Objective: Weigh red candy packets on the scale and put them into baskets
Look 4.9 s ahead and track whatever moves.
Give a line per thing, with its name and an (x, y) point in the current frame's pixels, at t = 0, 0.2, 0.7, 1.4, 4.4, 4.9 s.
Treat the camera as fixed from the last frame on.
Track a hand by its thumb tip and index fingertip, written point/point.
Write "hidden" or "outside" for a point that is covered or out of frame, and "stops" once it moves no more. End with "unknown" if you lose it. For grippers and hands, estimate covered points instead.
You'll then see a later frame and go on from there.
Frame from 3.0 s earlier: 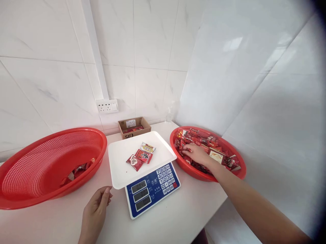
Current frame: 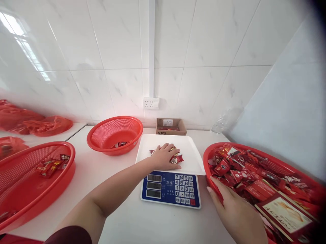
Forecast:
small red packet with white label: (153, 152) (153, 153) (153, 154) (153, 157) hidden (125, 141)
left hand: (182, 170)/(181, 151) (182, 168)/(177, 147) (168, 163)/(162, 146) (151, 161)/(152, 147) unknown

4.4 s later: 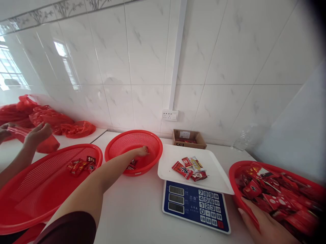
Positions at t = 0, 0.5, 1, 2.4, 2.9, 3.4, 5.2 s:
dark red packet with white lettering: (199, 176) (199, 176) (206, 170) (202, 175) (202, 175) (202, 175) hidden

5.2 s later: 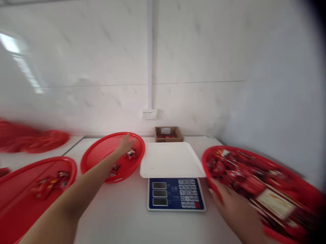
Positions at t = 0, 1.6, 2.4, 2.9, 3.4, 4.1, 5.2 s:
long pink candy packet: hidden hidden (166, 156) (158, 152) stops
large cream packet with maroon border: (275, 203) (275, 203) (275, 203) (275, 203) (279, 213) (191, 169) (163, 149)
flat bright red packet: hidden hidden hidden hidden (249, 193) (183, 163) (173, 165)
left hand: (137, 136)/(135, 133) (139, 187)/(140, 185) (140, 187)/(141, 185) (135, 179)/(135, 173) (132, 176)/(132, 172) (137, 181)/(139, 181) (140, 184)/(142, 185)
right hand: (213, 191)/(210, 181) (249, 200)/(249, 199) (167, 165)/(169, 153) (212, 165)/(216, 150) (256, 191)/(255, 181) (187, 153)/(188, 147) (160, 169)/(161, 156)

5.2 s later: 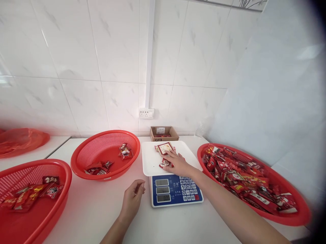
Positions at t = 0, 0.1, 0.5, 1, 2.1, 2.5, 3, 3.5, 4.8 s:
flat bright red packet: (172, 163) (171, 162) (169, 160) (179, 164) stops
maroon packet with white picture: hidden hidden hidden hidden hidden (239, 180) (247, 179) (226, 164) (170, 159)
right hand: (162, 167)/(161, 155) (161, 165)/(161, 152) (164, 159)/(163, 149) (249, 176)/(248, 166) (246, 176)/(239, 173) (238, 182)/(236, 175) (255, 177)/(249, 170) (228, 161)/(228, 158) (181, 159)/(179, 154)

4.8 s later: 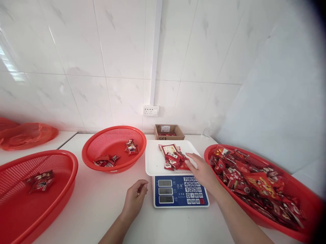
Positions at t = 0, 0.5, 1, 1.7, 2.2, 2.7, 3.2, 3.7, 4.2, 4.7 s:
maroon packet with white picture: (174, 159) (174, 159) (174, 159) (177, 158) (170, 149) (166, 189) (171, 203) (169, 209) (171, 215) (170, 231)
small dark red candy packets: (182, 158) (183, 157) (183, 157) (183, 157) (183, 157) (183, 157) (183, 157) (180, 156) (195, 197) (195, 232)
left hand: (147, 184)/(149, 186) (146, 184)/(147, 183) (147, 184)/(148, 181) (180, 167)/(182, 158) (172, 146)/(173, 145) (169, 175)/(167, 182) (171, 190)/(169, 193) (167, 194)/(167, 198) (173, 200)/(170, 203) (179, 221)/(172, 208)

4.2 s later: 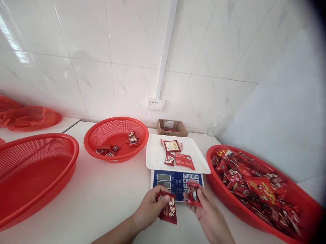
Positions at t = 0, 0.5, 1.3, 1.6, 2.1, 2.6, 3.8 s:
flat bright red packet: (184, 161) (184, 161) (184, 161) (184, 161) (191, 153) (145, 168) (135, 198)
maroon packet with white picture: (168, 207) (165, 221) (170, 152) (170, 153) stops
small dark red candy packets: (193, 194) (190, 226) (193, 223) (193, 223) (194, 222) (193, 222) (184, 158)
left hand: (171, 195)/(168, 196) (175, 215)/(169, 202) (176, 161)/(177, 140) (188, 164)/(190, 151) (195, 161)/(194, 150) (142, 164)/(151, 167) (130, 192)/(139, 190)
right hand: (198, 189)/(190, 182) (188, 220)/(183, 215) (196, 216)/(185, 208) (196, 214)/(185, 208) (198, 216)/(185, 208) (195, 215)/(186, 208) (190, 154)/(188, 147)

